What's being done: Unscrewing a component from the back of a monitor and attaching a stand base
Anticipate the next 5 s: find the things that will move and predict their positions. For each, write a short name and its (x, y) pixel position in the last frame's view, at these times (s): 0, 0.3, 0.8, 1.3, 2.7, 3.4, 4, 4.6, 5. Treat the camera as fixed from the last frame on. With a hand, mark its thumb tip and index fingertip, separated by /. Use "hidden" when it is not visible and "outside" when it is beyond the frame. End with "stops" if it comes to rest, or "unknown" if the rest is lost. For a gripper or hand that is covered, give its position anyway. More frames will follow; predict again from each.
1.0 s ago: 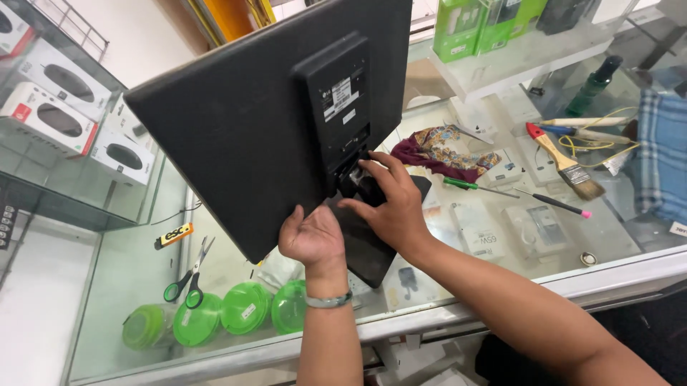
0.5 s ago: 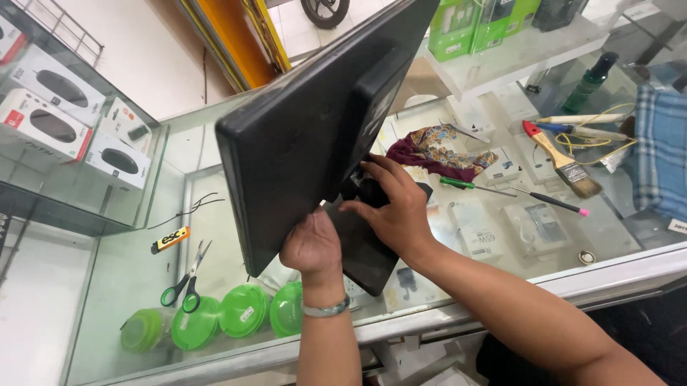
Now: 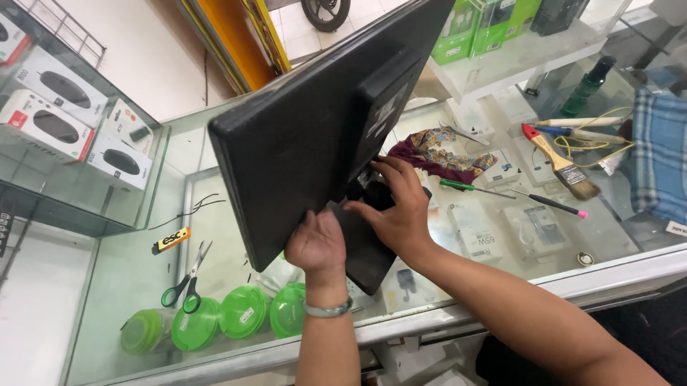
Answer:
black monitor with stand: (324, 127) (319, 122) (308, 130) (332, 139) (314, 119) (314, 113) (315, 114) (310, 110) (320, 126)
left hand: (300, 213)/(283, 183) (301, 209)/(280, 182) (297, 215)/(285, 191) (295, 230)/(287, 194) (259, 197)/(256, 191) (256, 179)/(219, 174) (344, 186)/(326, 185) (337, 185)/(318, 184) (346, 185)/(319, 193)
right hand: (342, 201)/(373, 161) (342, 203)/(372, 162) (343, 202)/(368, 162) (354, 199)/(384, 159) (352, 192)/(384, 169) (372, 174)/(385, 143) (367, 173)/(385, 149) (363, 174)/(378, 153) (363, 178)/(375, 138)

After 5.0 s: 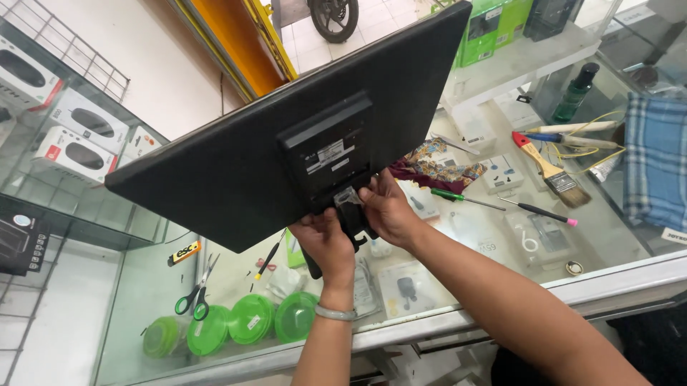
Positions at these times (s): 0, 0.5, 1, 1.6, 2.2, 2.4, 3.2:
black monitor with stand: (309, 144) (298, 142) (328, 169) (329, 175) (338, 209) (328, 182) (300, 149)
left hand: (334, 198)/(309, 206) (328, 202)/(304, 207) (309, 214)/(282, 202) (324, 222)/(307, 210) (331, 235)/(291, 205) (328, 221)/(301, 202) (329, 206)/(312, 208)
right hand: (353, 189)/(365, 152) (354, 191)/(365, 157) (363, 189)/(367, 167) (363, 195)/(369, 166) (358, 210)/(364, 169) (355, 202)/(364, 165) (351, 189)/(365, 173)

